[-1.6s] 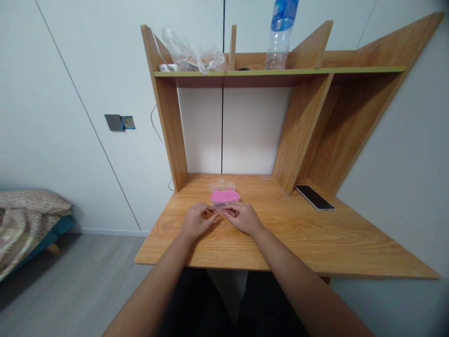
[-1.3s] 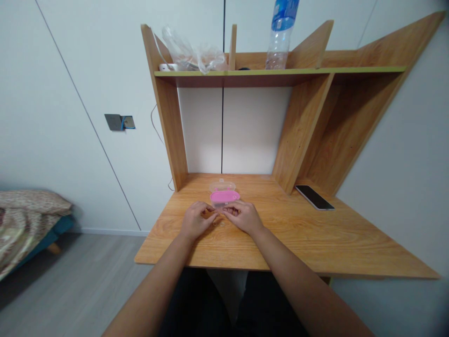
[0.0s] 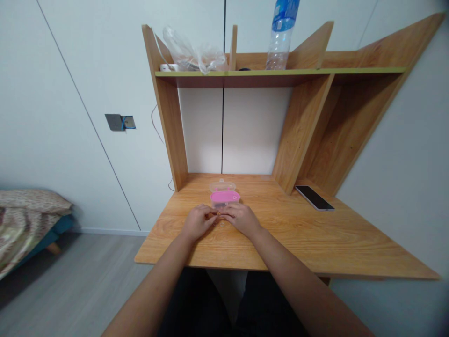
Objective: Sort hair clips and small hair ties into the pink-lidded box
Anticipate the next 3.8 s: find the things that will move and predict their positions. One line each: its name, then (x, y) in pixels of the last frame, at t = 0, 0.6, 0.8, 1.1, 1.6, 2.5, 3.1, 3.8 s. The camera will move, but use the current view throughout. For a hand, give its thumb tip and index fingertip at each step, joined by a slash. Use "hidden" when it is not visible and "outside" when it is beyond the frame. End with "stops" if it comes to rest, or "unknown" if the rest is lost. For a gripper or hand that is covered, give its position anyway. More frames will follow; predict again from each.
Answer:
small black hair tie: hidden hidden hidden hidden hidden (219, 213) (230, 198) (228, 196)
small black hair tie: hidden hidden hidden hidden hidden (217, 214) (229, 199) (227, 199)
left hand: (219, 216)/(219, 214) (218, 217)/(218, 214) (218, 216)/(217, 214) (217, 215)/(217, 215) (219, 217)/(217, 217) (217, 211)/(218, 216) (209, 206)/(212, 208) (202, 204)/(205, 203)
right hand: (221, 216)/(218, 214) (221, 216)/(215, 213) (222, 216)/(214, 213) (221, 217)/(213, 214) (220, 218)/(214, 214) (221, 215)/(218, 213) (232, 198)/(232, 197) (239, 195)/(242, 189)

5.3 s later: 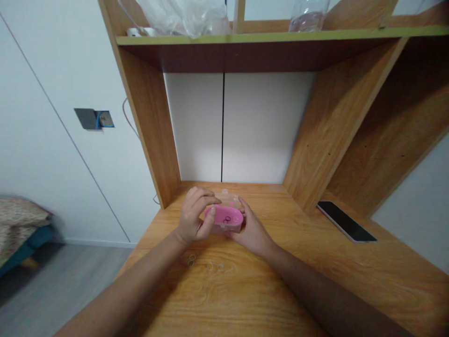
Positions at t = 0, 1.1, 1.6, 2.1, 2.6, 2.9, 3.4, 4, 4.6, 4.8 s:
small pale yellow hair tie: (192, 257) (192, 257) (192, 257) (192, 257) (192, 257) (192, 257) (192, 257) (194, 254) (214, 251) (215, 251)
left hand: (212, 212)/(219, 209) (221, 218)/(214, 199) (224, 220)/(215, 198) (227, 228)/(220, 200) (227, 228)/(222, 201) (227, 228)/(222, 202) (206, 218)/(204, 205) (195, 253)/(188, 236) (209, 249)/(211, 249) (208, 249)/(210, 251)
right hand: (227, 232)/(239, 196) (250, 224)/(249, 217) (248, 229)/(247, 222) (243, 238)/(240, 234) (230, 257)/(224, 257) (223, 271)/(218, 260) (222, 267)/(223, 264) (217, 271)/(216, 262) (215, 278)/(214, 262) (214, 281)/(215, 272)

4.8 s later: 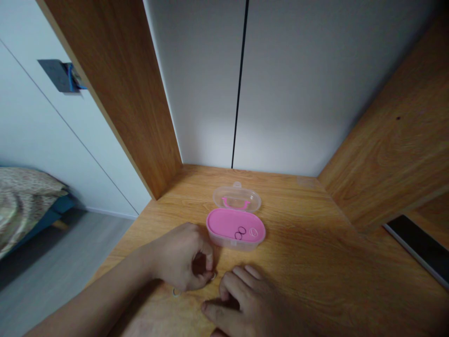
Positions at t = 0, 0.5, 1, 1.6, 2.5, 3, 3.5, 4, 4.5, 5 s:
small pale yellow hair tie: hidden hidden hidden (239, 260) (251, 260) (253, 262) (251, 257) (255, 263) (256, 269) (246, 271)
small pale yellow hair tie: (213, 276) (222, 264) hidden hidden hidden hidden (238, 264) (238, 267) (238, 261) (242, 271)
left hand: (202, 276)/(205, 280) (219, 262)/(225, 275) (214, 240)/(223, 243) (225, 245)/(235, 240) (219, 261)/(218, 268) (217, 269)/(226, 275) (233, 265)/(242, 262) (236, 266)/(239, 267) (241, 271)/(237, 273) (245, 274)/(244, 286)
right hand: (205, 333)/(209, 314) (210, 315)/(221, 308) (207, 313)/(219, 312) (240, 266)/(229, 251) (244, 264)/(248, 265) (244, 267)/(250, 266) (245, 262)/(244, 259) (244, 266)/(257, 268) (241, 275)/(260, 272) (239, 278)/(243, 269)

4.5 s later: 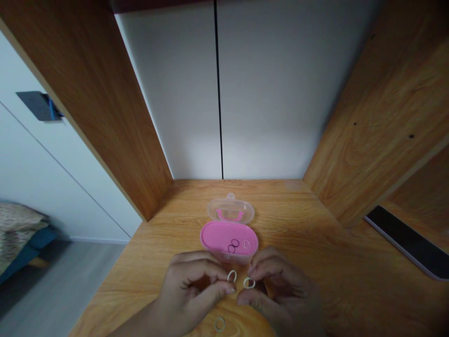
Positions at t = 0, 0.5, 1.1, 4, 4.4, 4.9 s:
small pale yellow hair tie: (249, 283) (240, 287) (218, 245) (216, 240) stops
small pale yellow hair tie: (232, 277) (236, 287) (217, 245) (211, 239) stops
small mint green hair tie: hidden hidden hidden (220, 265) (218, 279) (227, 276)
small mint green hair tie: (220, 325) (220, 325) hidden (247, 282) (253, 289) (239, 274)
left hand: (235, 287)/(233, 290) (238, 290)/(240, 303) (215, 249)/(220, 255) (219, 272)/(230, 259) (225, 275)/(218, 280) (226, 279)/(237, 272)
right hand: (236, 291)/(253, 286) (234, 294)/(236, 285) (235, 292)/(240, 275) (239, 289)/(244, 278) (235, 299)/(255, 289) (238, 285)/(232, 267)

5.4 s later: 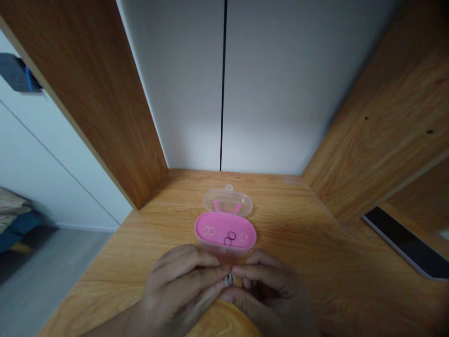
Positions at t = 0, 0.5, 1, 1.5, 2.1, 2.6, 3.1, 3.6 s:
small mint green hair tie: (227, 280) (239, 285) (234, 288) (213, 231) (217, 233) (220, 235) stops
small mint green hair tie: (232, 280) (241, 286) (235, 289) (214, 232) (218, 238) (221, 242) stops
left hand: (224, 283)/(232, 275) (231, 292)/(243, 282) (220, 295)/(238, 291) (210, 234)/(214, 233) (216, 237)/(223, 235) (229, 251)/(211, 215) (229, 250)/(211, 215) (229, 250)/(215, 217)
right hand: (223, 292)/(226, 279) (228, 292)/(231, 289) (224, 299)/(230, 289) (226, 303)/(227, 281) (234, 296)/(224, 291) (239, 307)/(221, 304) (234, 312)/(220, 308) (236, 313)/(220, 311)

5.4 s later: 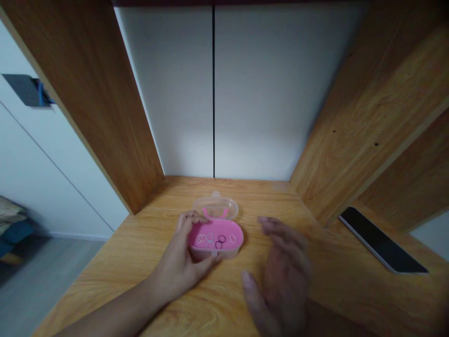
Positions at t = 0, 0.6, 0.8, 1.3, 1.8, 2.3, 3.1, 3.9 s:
left hand: (215, 250)/(210, 223) (216, 251)/(189, 203) (216, 253)/(186, 202) (221, 253)/(203, 203) (222, 254)/(212, 213) (225, 258)/(213, 214) (222, 254)/(212, 216) (222, 256)/(213, 216)
right hand: (243, 256)/(263, 223) (222, 256)/(253, 200) (223, 259)/(252, 201) (230, 251)/(222, 230) (233, 251)/(225, 233) (235, 252)/(229, 234) (235, 254)/(226, 233) (232, 255)/(226, 234)

